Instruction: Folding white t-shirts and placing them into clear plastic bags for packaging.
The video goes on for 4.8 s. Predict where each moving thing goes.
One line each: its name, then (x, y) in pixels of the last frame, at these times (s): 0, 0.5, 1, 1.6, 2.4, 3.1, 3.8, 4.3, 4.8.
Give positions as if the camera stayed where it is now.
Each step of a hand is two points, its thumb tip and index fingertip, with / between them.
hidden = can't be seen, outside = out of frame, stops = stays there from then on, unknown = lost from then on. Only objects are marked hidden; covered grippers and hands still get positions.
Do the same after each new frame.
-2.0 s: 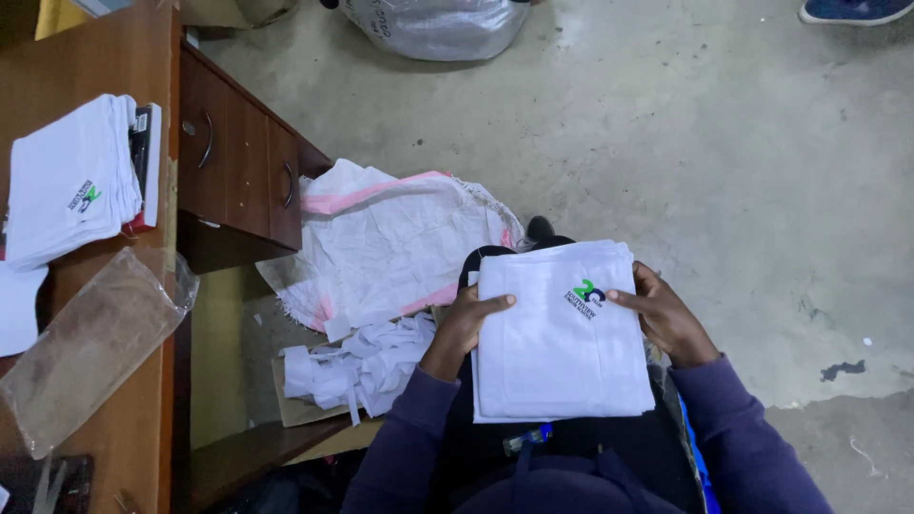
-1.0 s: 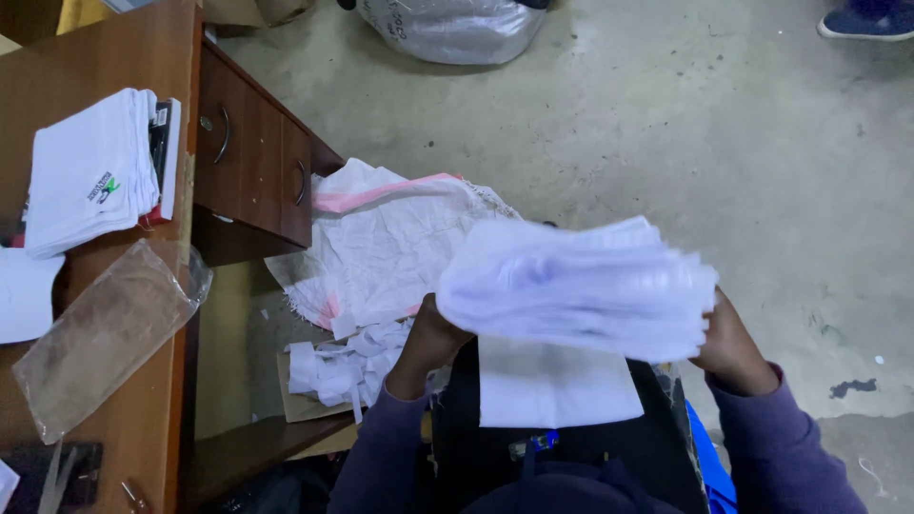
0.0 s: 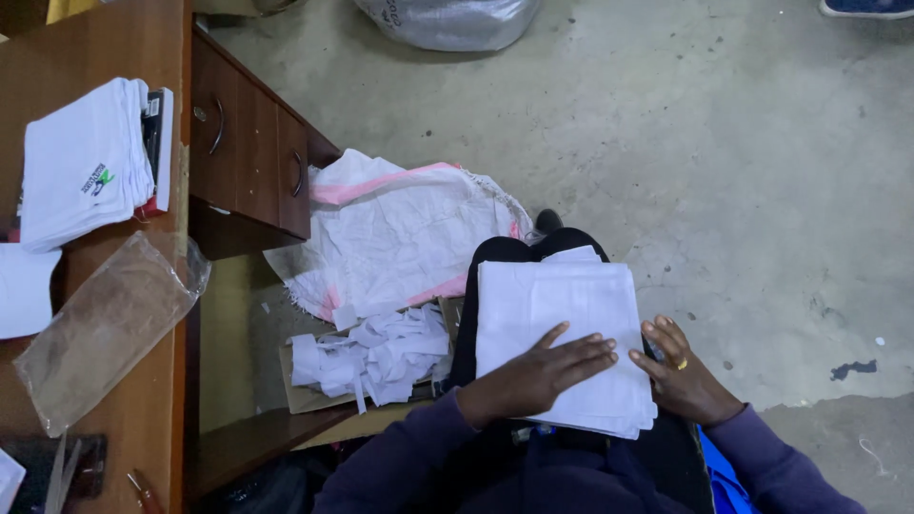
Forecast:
folded white cloth bundle with green and black logo: (560, 343) (561, 335) (561, 315) (556, 297) (567, 292) (570, 285) (574, 408) (572, 220) (531, 107)
left hand: (561, 373)/(611, 361) (474, 360)/(502, 347) (488, 376)/(508, 328) (487, 292)/(484, 289) (542, 269)/(529, 247) (547, 299)/(522, 265) (556, 457)/(563, 403) (549, 279)/(528, 202) (547, 166)/(539, 95)
right hand: (632, 370)/(625, 352) (625, 374)/(598, 346) (628, 320)/(622, 322) (618, 288)/(629, 309) (618, 280)/(624, 287) (642, 293)/(663, 269) (521, 412)/(515, 360) (595, 194)/(609, 165) (538, 82)/(548, 79)

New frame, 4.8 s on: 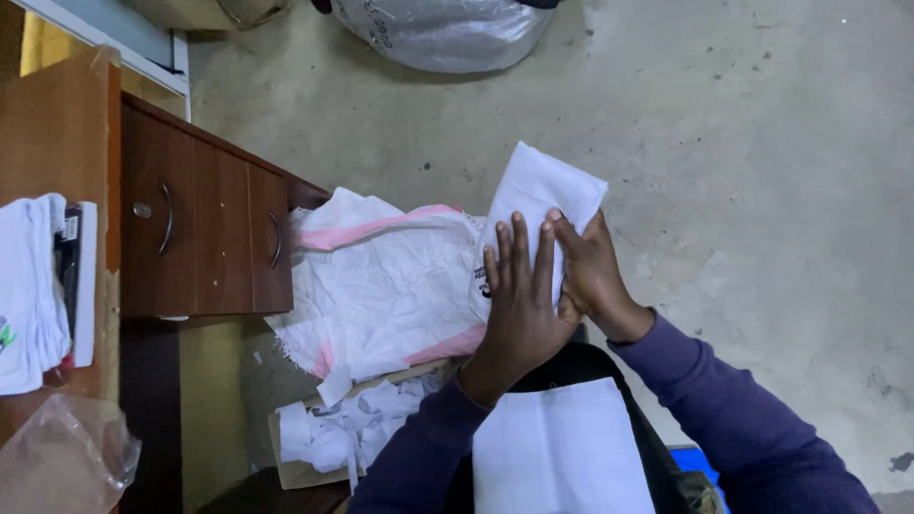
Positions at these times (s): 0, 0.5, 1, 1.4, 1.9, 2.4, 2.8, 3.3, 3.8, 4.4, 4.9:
folded white cloth bundle with green and black logo: (540, 228) (475, 280) (394, 463) outside outside outside outside outside outside outside outside
clear plastic bag: hidden (544, 294) (531, 332) (548, 427) (575, 426) (601, 444) (650, 477) (672, 464) (626, 485) (663, 494) outside
left hand: (561, 301)/(550, 222) (468, 294)/(448, 233) (398, 479)/(365, 385) outside outside outside outside outside outside outside outside
right hand: (550, 201)/(563, 186) (536, 290)/(536, 263) (575, 327)/(567, 346) outside/(513, 506) outside/(573, 480) outside/(573, 480) outside (563, 512)/outside outside outside outside

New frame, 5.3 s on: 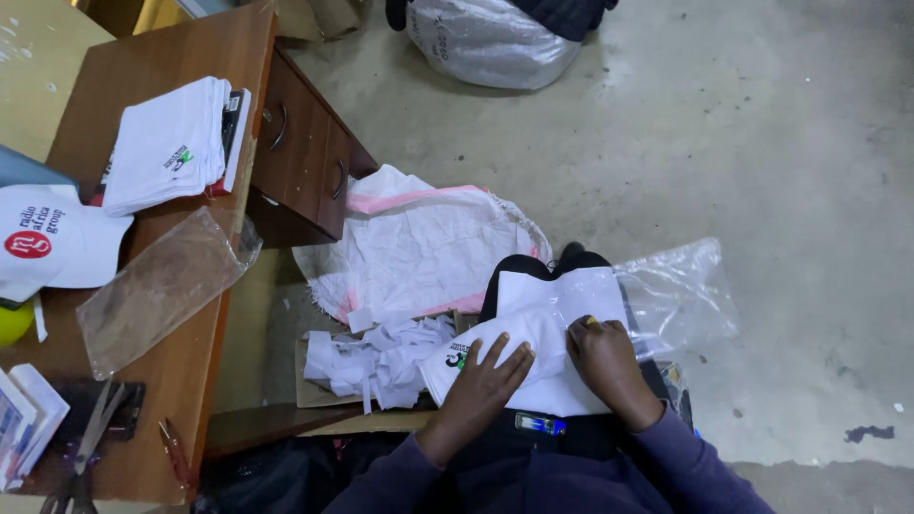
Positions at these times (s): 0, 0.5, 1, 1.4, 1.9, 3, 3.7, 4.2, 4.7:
folded white cloth bundle with green and black logo: (497, 357) (522, 324) (517, 332) (524, 337) (528, 339) (573, 344) (571, 369) (566, 379) (567, 296)
clear plastic bag: (650, 300) (634, 292) (644, 277) (674, 247) (660, 268) (641, 192) (601, 255) (569, 305) (574, 270)
left hand: (506, 378)/(532, 354) (506, 337)/(527, 304) (541, 342)/(551, 320) (568, 355)/(570, 330) (513, 320)/(504, 317) (545, 346)/(536, 322) (544, 361)/(524, 321) (514, 407)/(515, 397) (524, 308)/(533, 297)
right hand: (570, 336)/(576, 341) (570, 325)/(571, 326) (565, 318)/(568, 315) (567, 317)/(568, 315) (579, 329)/(578, 310) (595, 292)/(705, 228) (579, 344)/(610, 296) (569, 402)/(613, 344) (548, 270)/(576, 257)

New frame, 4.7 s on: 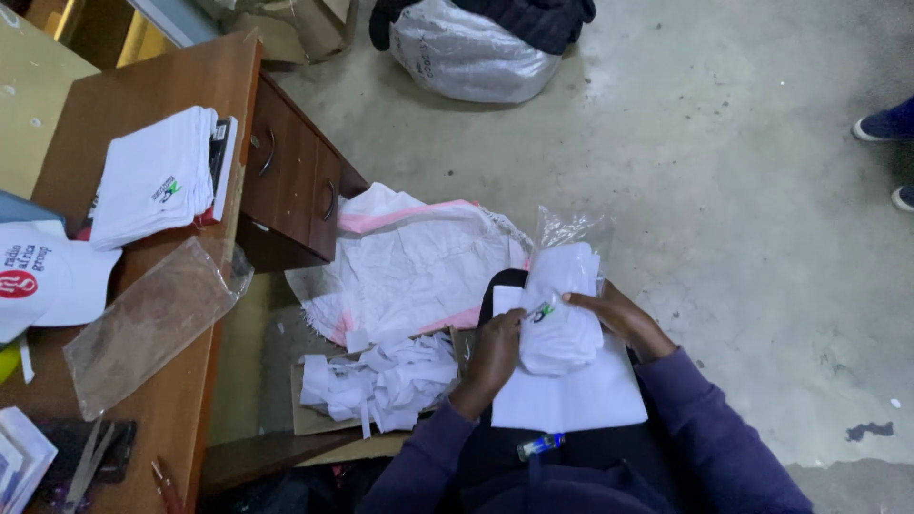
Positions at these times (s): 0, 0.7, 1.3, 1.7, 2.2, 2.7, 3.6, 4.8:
folded white cloth bundle with green and black logo: (560, 311) (572, 294) (578, 284) (576, 288) (564, 294) (556, 300) (574, 317) (587, 329)
clear plastic bag: (566, 286) (574, 287) (576, 295) (577, 307) (567, 315) (557, 307) (585, 303) (627, 272)
left hand: (517, 325)/(526, 314) (572, 336)/(580, 328) (558, 321)/(569, 309) (555, 341)/(574, 325) (556, 367)/(565, 345) (546, 373)/(556, 328) (566, 374)/(578, 357) (572, 376)/(584, 374)
right hand: (540, 287)/(568, 272) (566, 310)/(596, 292) (580, 340)/(602, 324) (598, 356)/(627, 322) (613, 367)/(619, 333) (569, 380)/(580, 362) (623, 281)/(622, 286) (636, 273)/(633, 257)

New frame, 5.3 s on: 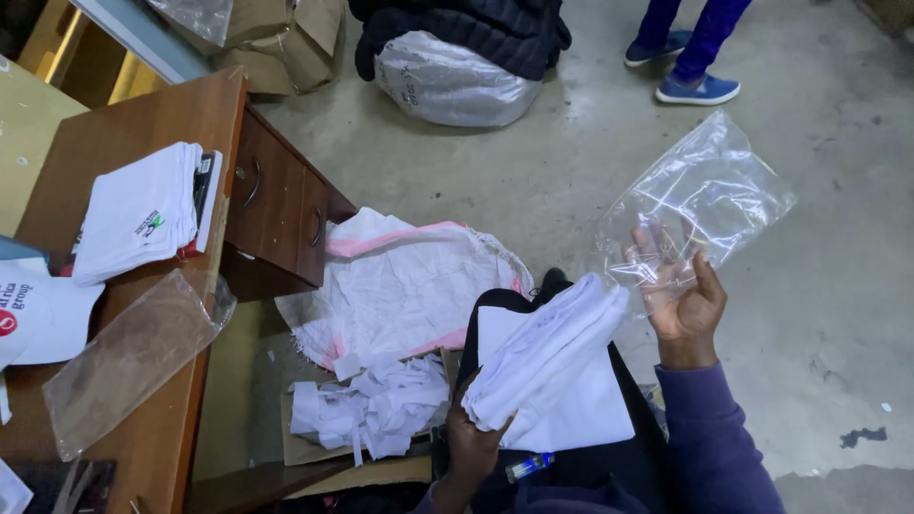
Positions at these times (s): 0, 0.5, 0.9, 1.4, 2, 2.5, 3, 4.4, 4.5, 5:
folded white cloth bundle with green and black logo: (543, 353) (547, 365) (542, 363) (584, 385) (583, 419) (572, 411) (566, 403) (559, 408) (561, 403) (574, 354)
clear plastic bag: (695, 207) (699, 217) (699, 208) (726, 209) (662, 199) (620, 214) (631, 225) (601, 268) (607, 261) (610, 235)
left hand: (517, 408)/(486, 370) (494, 401)/(492, 365) (496, 403)/(496, 370) (546, 456)/(535, 395) (528, 389)/(566, 345) (567, 410)/(559, 360) (556, 378)/(557, 363) (531, 388)/(526, 388) (546, 394)/(537, 367) (545, 356)/(548, 339)
right hand: (699, 253)/(684, 222) (755, 261)/(714, 213) (699, 313)/(644, 250) (663, 332)/(666, 266) (640, 356)/(628, 297) (616, 345)/(591, 289) (601, 372)/(587, 300) (573, 408)/(584, 338) (572, 398)/(594, 333) (581, 316)/(598, 293)

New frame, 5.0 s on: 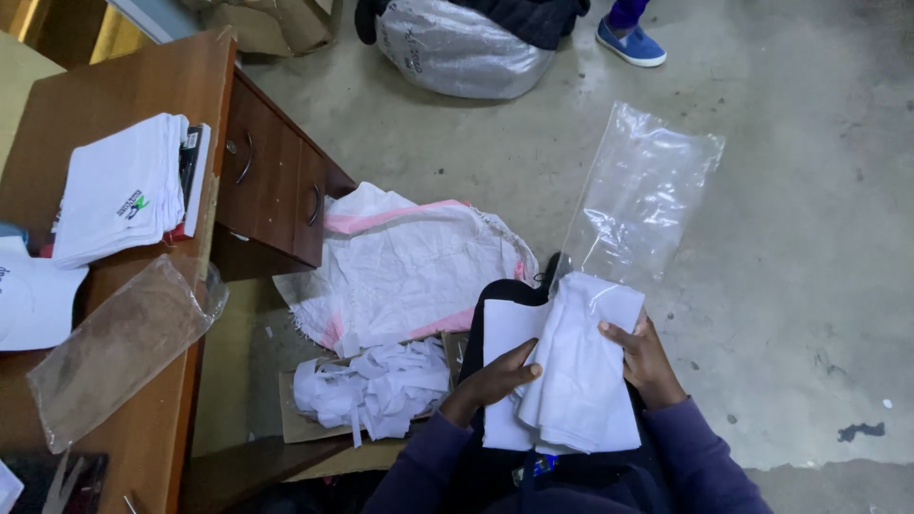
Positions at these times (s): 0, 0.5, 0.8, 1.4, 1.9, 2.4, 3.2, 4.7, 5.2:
folded white cloth bundle with green and black logo: (581, 360) (569, 350) (577, 377) (588, 367) (597, 338) (598, 332) (599, 316) (538, 378) (538, 378)
clear plastic bag: (628, 236) (580, 297) (583, 332) (581, 320) (585, 300) (580, 300) (578, 302) (533, 335) (545, 366)
left hand: (552, 362)/(554, 339) (537, 352)/(513, 342) (539, 358)/(521, 376) (563, 386)/(543, 366) (557, 355)/(539, 299) (550, 338)/(560, 320) (572, 346)/(571, 305) (504, 413)/(502, 414) (508, 430)/(504, 437)
right hand: (592, 321)/(611, 296) (585, 349)/(571, 324) (594, 390)/(578, 357) (611, 362)/(607, 340) (594, 340)/(632, 306) (598, 387)/(623, 320) (617, 352)/(616, 315) (588, 407)/(573, 402) (613, 459)/(603, 453)

